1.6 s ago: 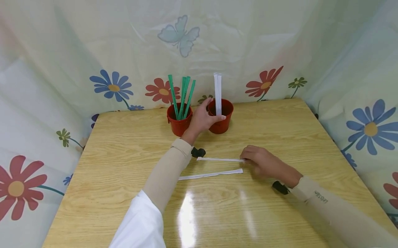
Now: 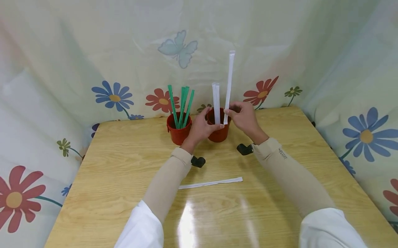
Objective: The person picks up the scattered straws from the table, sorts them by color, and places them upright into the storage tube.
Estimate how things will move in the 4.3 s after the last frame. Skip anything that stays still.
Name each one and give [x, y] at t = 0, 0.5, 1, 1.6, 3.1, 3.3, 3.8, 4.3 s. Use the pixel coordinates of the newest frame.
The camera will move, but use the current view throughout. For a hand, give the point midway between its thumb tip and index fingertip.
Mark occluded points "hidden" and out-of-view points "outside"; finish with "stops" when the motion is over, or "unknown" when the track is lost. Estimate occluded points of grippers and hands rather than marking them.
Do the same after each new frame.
white paper-wrapped straw: [229, 87] [227, 87] [222, 108] stops
white paper-wrapped straw: [211, 183] [211, 183] [211, 183] [211, 183] [221, 154] [229, 132] [236, 90] [232, 89]
right hand: [233, 109] [232, 107] [236, 113] [238, 153] [245, 167] [243, 153] [237, 117] [236, 111]

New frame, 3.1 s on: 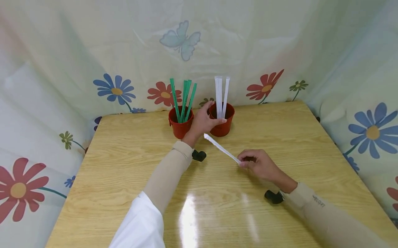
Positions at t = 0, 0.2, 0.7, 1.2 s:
white paper-wrapped straw: [223, 149] [232, 127] [240, 84] [236, 83]
right hand: [247, 163] [246, 149] [240, 112] [239, 106]

